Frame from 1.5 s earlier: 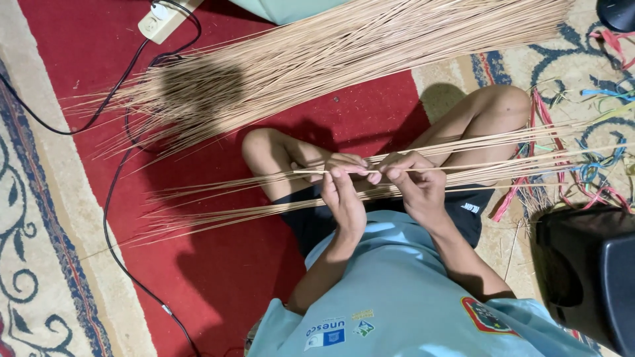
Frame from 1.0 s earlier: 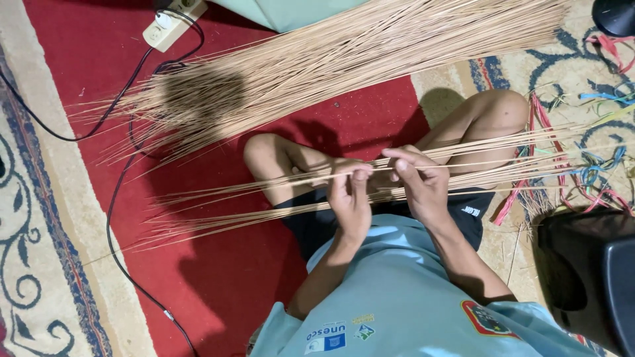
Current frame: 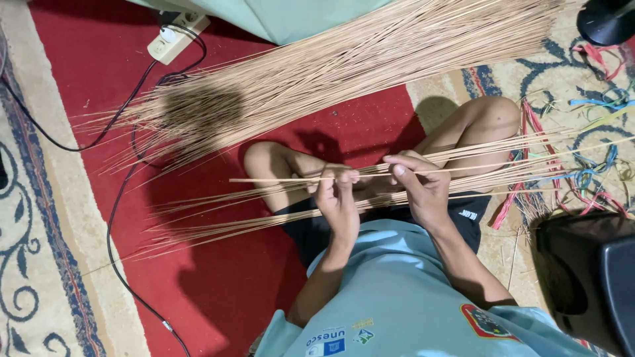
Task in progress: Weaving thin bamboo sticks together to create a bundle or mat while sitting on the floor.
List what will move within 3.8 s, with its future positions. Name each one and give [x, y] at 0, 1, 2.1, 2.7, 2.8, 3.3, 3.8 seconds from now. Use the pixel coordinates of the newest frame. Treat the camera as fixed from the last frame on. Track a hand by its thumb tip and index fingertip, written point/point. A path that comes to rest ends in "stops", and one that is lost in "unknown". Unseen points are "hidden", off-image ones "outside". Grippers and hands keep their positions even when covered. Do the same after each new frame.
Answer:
single thin bamboo stick: [427, 172] [403, 168] [383, 172] [376, 173] [374, 174] [375, 175] [365, 175]
left hand: [343, 170]/[354, 176] [345, 167]/[358, 170] [346, 173]/[365, 173] [351, 168]/[365, 172] [354, 170]/[368, 173] [367, 173]/[374, 174] [352, 171]/[371, 171]
right hand: [395, 167]/[385, 162] [396, 168]/[391, 172] [406, 162]/[397, 172] [407, 166]/[397, 172] [407, 167]/[398, 173] [400, 168]/[391, 174] [403, 165]/[393, 159]

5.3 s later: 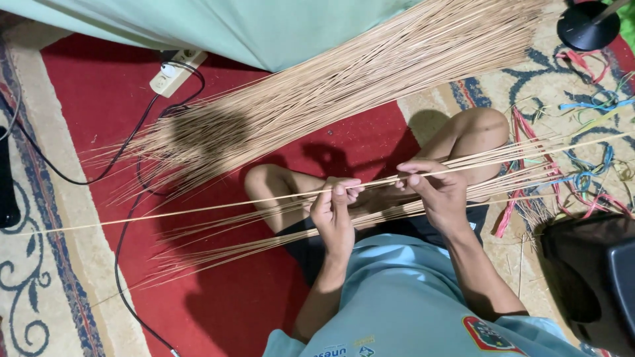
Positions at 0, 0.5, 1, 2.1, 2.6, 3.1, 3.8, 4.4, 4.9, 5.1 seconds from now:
single thin bamboo stick: [332, 189] [339, 187] [336, 190] [351, 189] [361, 188] [361, 189] [357, 189] [345, 197] [324, 208] [325, 210]
left hand: [337, 183]/[358, 184] [311, 186]/[334, 186] [324, 186]/[342, 187] [340, 193]/[356, 191] [337, 194]/[355, 191] [335, 195]/[353, 193] [328, 193]/[346, 192] [361, 191]/[368, 190] [368, 193]/[375, 193] [370, 193]/[377, 195]
right hand: [407, 178]/[402, 167] [393, 189]/[386, 173] [396, 185]/[392, 188] [387, 178]/[382, 184] [385, 183]/[382, 189] [384, 186]/[382, 192] [401, 185]/[399, 163] [381, 195]/[384, 187] [383, 193]/[383, 189] [386, 194]/[385, 189]

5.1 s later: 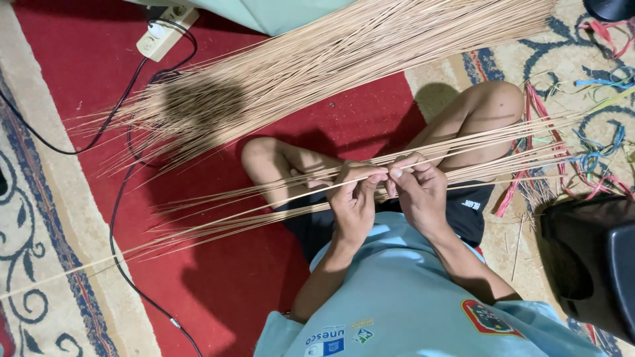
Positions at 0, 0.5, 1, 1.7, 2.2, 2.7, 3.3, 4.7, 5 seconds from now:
single thin bamboo stick: [327, 187] [330, 191] [317, 189] [307, 189] [316, 181] [325, 175] [322, 178] [274, 186] [273, 189]
left hand: [377, 170]/[384, 173] [382, 177]/[388, 175] [355, 178]/[363, 179] [351, 174]/[354, 170] [362, 172]/[366, 169] [353, 165]/[359, 162] [356, 167]/[364, 165] [357, 171]/[367, 169] [363, 170]/[372, 169]
right hand: [392, 171]/[391, 167] [395, 165]/[397, 175] [407, 167]/[400, 155] [411, 160]/[416, 140] [423, 159]/[428, 140] [430, 147]/[427, 130] [418, 152]/[416, 143] [390, 177]/[388, 188] [408, 162]/[401, 161]

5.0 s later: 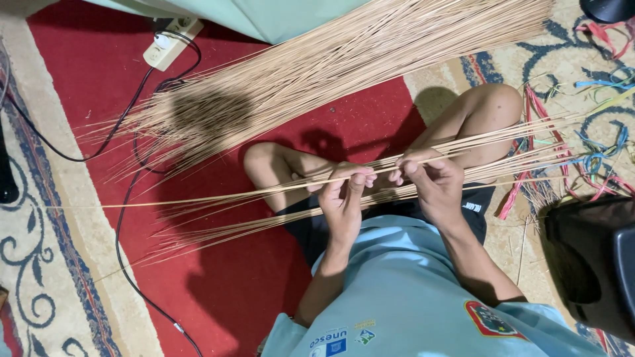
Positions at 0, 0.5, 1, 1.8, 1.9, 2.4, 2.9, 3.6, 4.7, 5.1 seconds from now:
single thin bamboo stick: [273, 190] [273, 192] [278, 190] [268, 179] [269, 177] [268, 193] [269, 193] [270, 208] [255, 194] [260, 201]
left hand: [361, 171]/[370, 170] [346, 170]/[362, 168] [367, 170]/[381, 169] [352, 170]/[370, 171] [347, 170]/[366, 169] [348, 171]/[363, 166] [346, 170]/[362, 169] [360, 171]/[374, 168] [357, 169]/[375, 164] [343, 169]/[366, 162]
right hand: [407, 163]/[400, 162] [400, 165]/[394, 160] [395, 169]/[390, 169] [400, 165]/[392, 175] [395, 167]/[389, 172] [392, 170]/[390, 158] [409, 161]/[406, 155] [412, 152]/[411, 152] [396, 160]/[398, 155] [406, 150]/[408, 149]

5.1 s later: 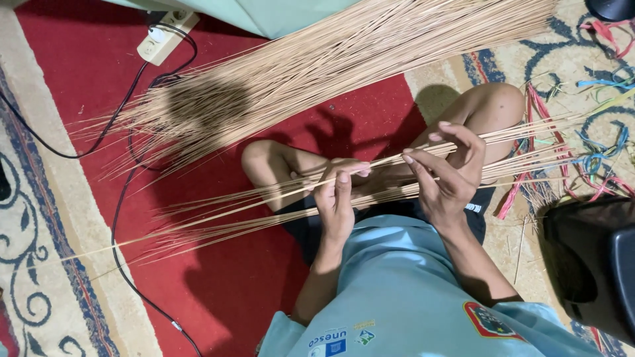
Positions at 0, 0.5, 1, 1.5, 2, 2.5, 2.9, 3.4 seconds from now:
single thin bamboo stick: [258, 204] [263, 209] [261, 208] [266, 201] [332, 160] [367, 168] [363, 151] hidden
left hand: [343, 172]/[367, 164] [341, 171]/[365, 163] [333, 172]/[358, 161] [349, 167]/[371, 158] [249, 171]/[263, 163] [254, 189]/[269, 207] [271, 176]/[275, 184] [332, 178]/[335, 166]
right hand: [407, 152]/[409, 151] [405, 171]/[403, 171] [418, 164]/[412, 172] [406, 155]/[395, 138] [536, 116]/[559, 112] [554, 120]/[578, 112] [534, 118]/[565, 100] [396, 167]/[391, 157]

